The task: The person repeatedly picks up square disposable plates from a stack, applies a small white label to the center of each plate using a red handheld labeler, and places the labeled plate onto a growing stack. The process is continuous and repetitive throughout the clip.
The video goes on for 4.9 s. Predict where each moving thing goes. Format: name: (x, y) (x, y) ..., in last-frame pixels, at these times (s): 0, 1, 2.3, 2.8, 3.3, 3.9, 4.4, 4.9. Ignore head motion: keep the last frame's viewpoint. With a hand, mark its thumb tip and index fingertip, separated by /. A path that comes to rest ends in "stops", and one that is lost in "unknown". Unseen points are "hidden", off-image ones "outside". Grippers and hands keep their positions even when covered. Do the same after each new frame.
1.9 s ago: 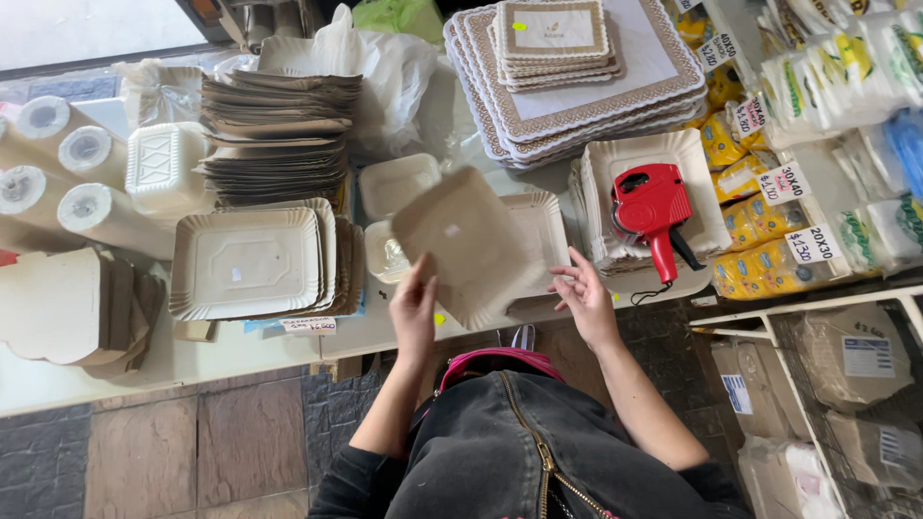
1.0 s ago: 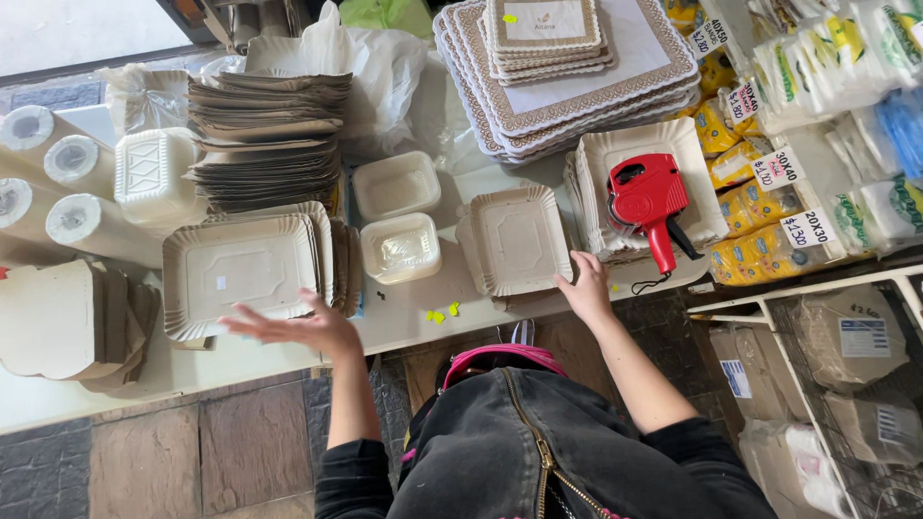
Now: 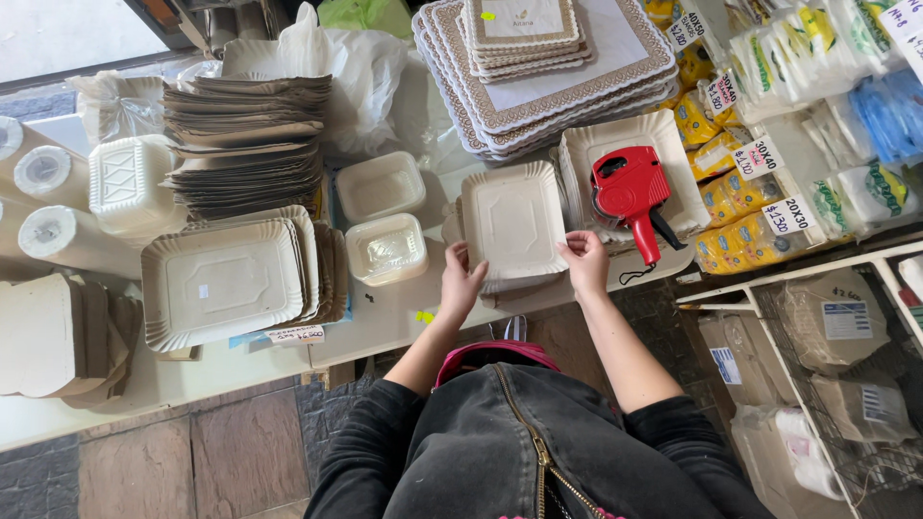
red handheld labeler: (632, 187) (626, 181) (550, 256) (650, 182) (630, 187) stops
square cardboard plate: (513, 221) (493, 192) (524, 189) (499, 204) (498, 223) (502, 232) (189, 262) (213, 279)
left hand: (488, 262)/(464, 241) (467, 209)/(464, 207) (489, 211)/(489, 210) (471, 221)/(454, 200) (465, 239)/(430, 200) (447, 265)/(427, 235) (218, 322)/(197, 319) (315, 283)/(304, 276)
right hand: (556, 245)/(567, 235) (619, 232)/(638, 221) (524, 293)/(535, 296) (631, 229)/(658, 224) (626, 225)/(657, 203) (568, 263)/(570, 247) (557, 267)/(551, 243) (549, 269)/(555, 253)

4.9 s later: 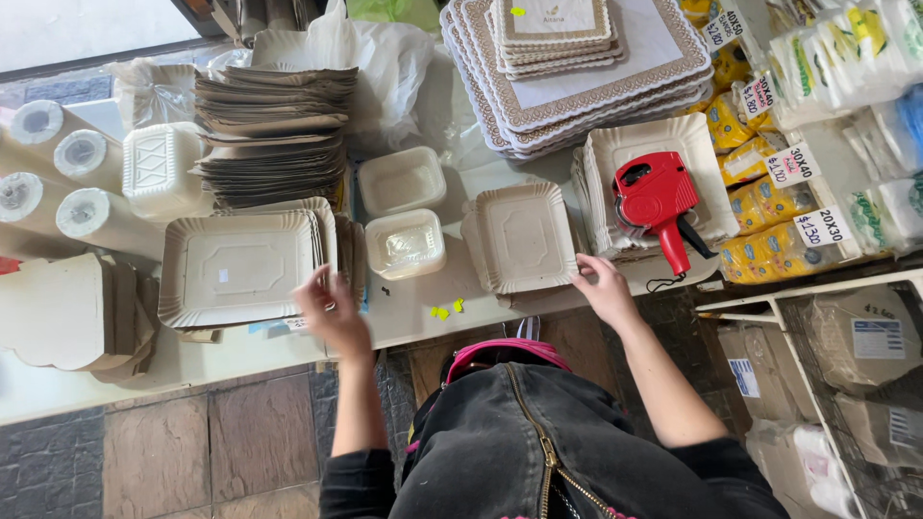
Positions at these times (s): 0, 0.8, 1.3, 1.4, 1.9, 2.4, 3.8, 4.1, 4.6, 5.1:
red handheld labeler: (656, 193) (656, 193) (659, 190) (658, 190) (647, 191) (565, 233) (662, 181) (652, 184) (655, 191) (655, 191)
square cardboard plate: (525, 236) (533, 234) (523, 198) (526, 192) (508, 186) (530, 194) (505, 209) (506, 213) (493, 234) (212, 260)
left hand: (336, 275)/(326, 268) (519, 273)/(481, 254) (492, 212)/(488, 205) (492, 207)/(488, 200) (479, 197)/(475, 195) (499, 204)/(496, 205) (477, 222)/(472, 214) (481, 228)/(471, 215) (458, 254)/(453, 243) (222, 301)/(185, 305)
right hand: (569, 271)/(576, 256) (569, 257)/(584, 253) (634, 225)/(648, 211) (650, 229)/(681, 209) (637, 244)/(662, 227) (547, 271)/(553, 267) (656, 224)/(690, 208) (653, 232)/(686, 206) (556, 256)/(563, 233) (566, 266)/(565, 251)

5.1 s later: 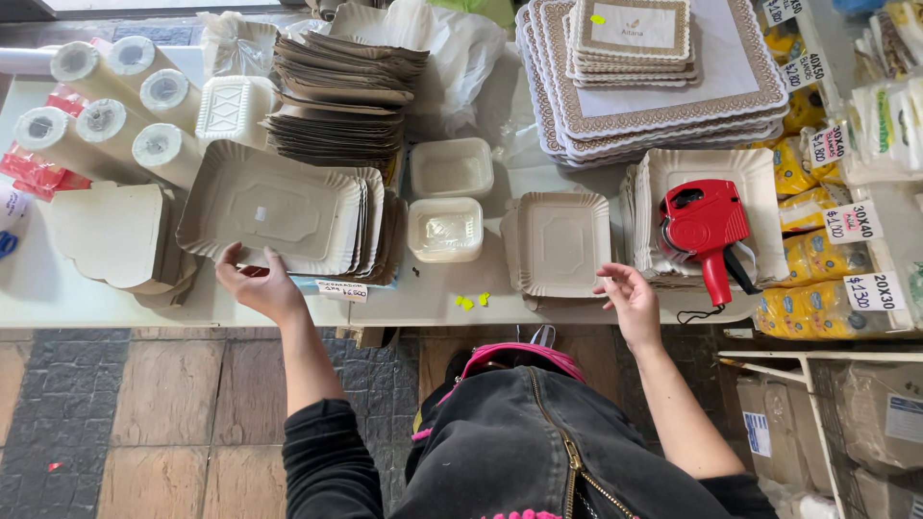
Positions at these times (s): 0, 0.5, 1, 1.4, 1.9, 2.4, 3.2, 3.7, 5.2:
red handheld labeler: (705, 222) (705, 222) (705, 222) (705, 222) (707, 216) (690, 216) (637, 236) (634, 245) (703, 212)
square cardboard plate: (564, 244) (564, 244) (564, 244) (602, 242) (594, 196) (584, 155) (613, 176) (639, 181) (251, 205)
left hand: (271, 249)/(239, 246) (507, 277)/(496, 235) (545, 286)/(521, 260) (534, 267)/(518, 240) (529, 219)/(529, 214) (526, 183)/(529, 181) (552, 205)/(555, 205) (569, 209)/(577, 200) (274, 262)/(236, 265)
right hand: (604, 278)/(605, 263) (593, 288)/(619, 270) (587, 289)/(602, 271) (615, 284)/(629, 268) (691, 264)/(732, 242) (686, 265)/(724, 245) (591, 278)/(596, 277) (577, 277)/(597, 274) (714, 242)/(724, 255)

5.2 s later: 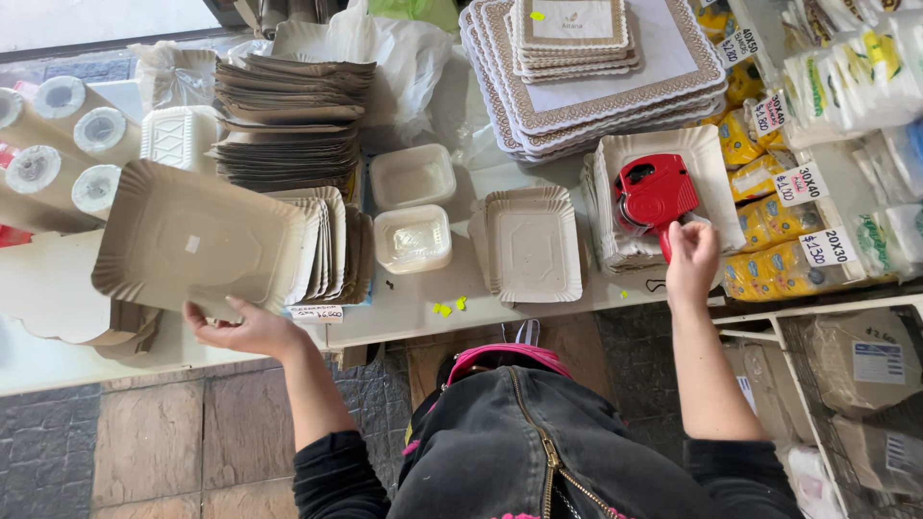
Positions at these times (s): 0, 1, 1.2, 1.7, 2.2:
square cardboard plate: (202, 242) (247, 244) stops
square cardboard plate: (532, 244) (532, 244) (559, 231) (554, 199) (554, 196)
left hand: (235, 297)/(195, 306) (489, 290)/(466, 245) (499, 295)/(479, 260) (500, 216)/(497, 210) (499, 203)/(497, 203)
right hand: (670, 223)/(680, 234) (564, 284)/(580, 290) (570, 281)/(582, 286) (598, 251)/(608, 251) (655, 239)/(690, 220)

